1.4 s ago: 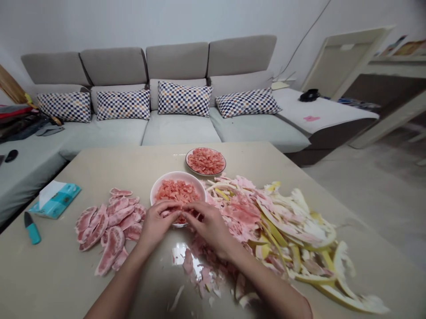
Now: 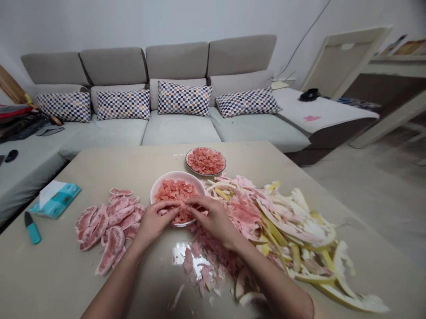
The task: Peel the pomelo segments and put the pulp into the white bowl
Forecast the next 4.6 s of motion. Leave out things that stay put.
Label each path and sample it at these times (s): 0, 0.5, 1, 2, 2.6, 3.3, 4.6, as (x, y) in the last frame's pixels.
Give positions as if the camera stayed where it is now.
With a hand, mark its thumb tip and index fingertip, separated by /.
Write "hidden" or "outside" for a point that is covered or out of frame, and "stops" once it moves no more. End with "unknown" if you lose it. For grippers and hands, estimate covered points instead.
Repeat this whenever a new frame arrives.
partly peeled pomelo piece: (180, 208) (177, 212) (177, 215) (185, 251) (182, 244) (188, 244) (171, 207)
left hand: (178, 209)/(180, 203) (178, 210)/(182, 208) (176, 213)/(181, 211) (197, 251)/(201, 255) (196, 240)/(198, 249) (190, 230)/(194, 239) (170, 205)/(172, 202)
right hand: (189, 208)/(183, 205) (185, 211)/(180, 209) (185, 215)/(179, 213) (181, 214)/(169, 209) (196, 201)/(193, 207) (201, 233)/(192, 235) (178, 203)/(173, 198)

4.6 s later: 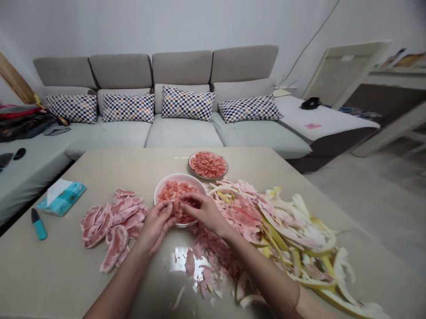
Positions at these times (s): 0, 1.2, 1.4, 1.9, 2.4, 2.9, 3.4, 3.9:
partly peeled pomelo piece: (176, 207) (175, 207) (174, 206) (177, 205) (172, 204) (178, 201) (166, 198) (177, 198)
left hand: (175, 205)/(176, 203) (176, 205)/(177, 203) (175, 204)/(175, 202) (175, 206)/(175, 202) (170, 203)/(170, 199) (175, 198)/(174, 196) (171, 197)/(169, 190) (177, 201)/(172, 190)
right hand: (182, 204)/(178, 199) (187, 195)/(184, 199) (187, 197)/(182, 195) (187, 199)/(184, 204) (178, 206)/(176, 205) (185, 201)/(181, 202) (190, 203)/(185, 203) (188, 201)/(186, 201)

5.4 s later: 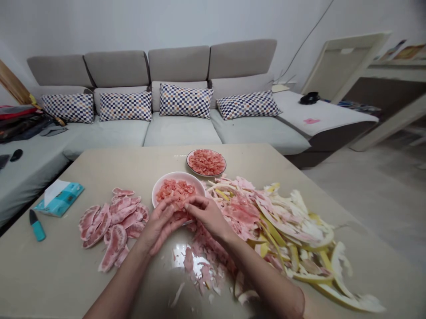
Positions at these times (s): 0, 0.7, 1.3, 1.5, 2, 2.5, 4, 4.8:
partly peeled pomelo piece: (178, 206) (182, 209) (177, 213) (176, 214) (167, 217) (176, 213) (178, 203) (177, 211)
left hand: (176, 207)/(178, 199) (176, 217)/(176, 204) (179, 214)/(176, 203) (181, 216)/(178, 208) (176, 216)/(176, 207) (178, 209)/(179, 216) (178, 205)/(179, 194) (182, 214)/(181, 205)
right hand: (185, 205)/(184, 208) (189, 204)/(189, 207) (183, 209)/(184, 211) (188, 207)/(189, 210) (204, 194)/(205, 197) (182, 205)/(181, 207) (184, 208)/(182, 200) (184, 208)/(179, 209)

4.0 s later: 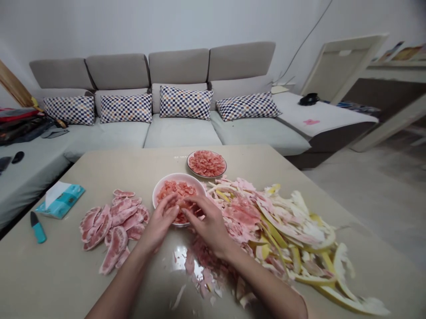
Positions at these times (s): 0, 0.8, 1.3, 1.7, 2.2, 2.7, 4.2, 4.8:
left hand: (179, 206)/(179, 195) (182, 215)/(182, 206) (179, 212)/(180, 202) (179, 210)/(170, 199) (179, 212)/(176, 206) (176, 208)/(174, 202) (178, 212)/(176, 207) (181, 211)/(179, 208)
right hand: (185, 209)/(182, 202) (184, 209)/(180, 210) (190, 200)/(188, 200) (179, 209)/(178, 201) (184, 200)/(184, 210) (179, 211)/(177, 201) (182, 208)/(179, 210) (181, 206)/(177, 205)

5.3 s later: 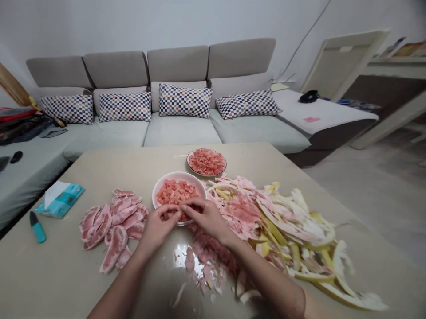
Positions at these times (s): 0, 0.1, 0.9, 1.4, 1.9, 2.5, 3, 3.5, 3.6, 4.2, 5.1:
partly peeled pomelo piece: (176, 212) (176, 212) (164, 205) (167, 205) (175, 211) hidden hidden hidden hidden hidden hidden
long pink pomelo segment: (115, 248) (115, 248) (115, 248) (115, 248) (115, 248) (115, 248) (113, 246) (112, 244) (112, 245) (142, 265) (178, 263)
left hand: (181, 212)/(181, 209) (181, 211)/(182, 209) (172, 203)/(169, 199) (170, 205)/(172, 196) (181, 216)/(179, 203) (172, 205)/(173, 191) (130, 207)/(132, 200) (122, 251)/(115, 235) (121, 251)/(116, 234) (145, 260)/(140, 236) (185, 262)/(182, 237)
right hand: (183, 206)/(180, 209) (183, 205)/(180, 209) (186, 200)/(185, 206) (193, 202)/(190, 202) (179, 212)/(178, 214) (194, 200)/(192, 191) (196, 212)/(191, 211) (177, 272)/(170, 268) (174, 281)/(167, 276) (172, 283)/(171, 240) (187, 257)/(182, 245)

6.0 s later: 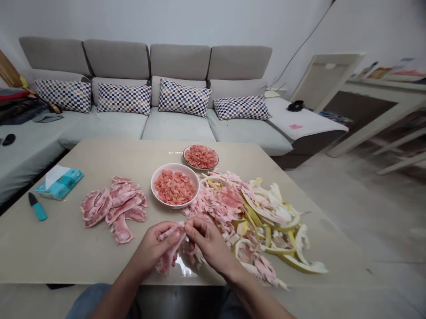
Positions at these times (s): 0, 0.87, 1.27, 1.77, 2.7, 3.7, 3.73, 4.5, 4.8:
long pink pomelo segment: (170, 246) (166, 248) (165, 236) (169, 230) (164, 236) (171, 239) (171, 240) (159, 227) (162, 225)
left hand: (180, 233)/(183, 233) (175, 224)/(180, 234) (153, 209)/(173, 212) (170, 223)/(165, 215) (167, 219)/(168, 214) (173, 228)/(175, 214) (173, 227)/(175, 214) (158, 215)/(156, 207) (159, 218)/(157, 203)
right hand: (185, 223)/(188, 239) (189, 230)/(179, 223) (189, 226)/(186, 233) (189, 228)/(186, 233) (177, 248)/(176, 254) (190, 226)/(186, 228) (190, 225)/(186, 229) (195, 223)/(192, 232) (189, 231)/(186, 233)

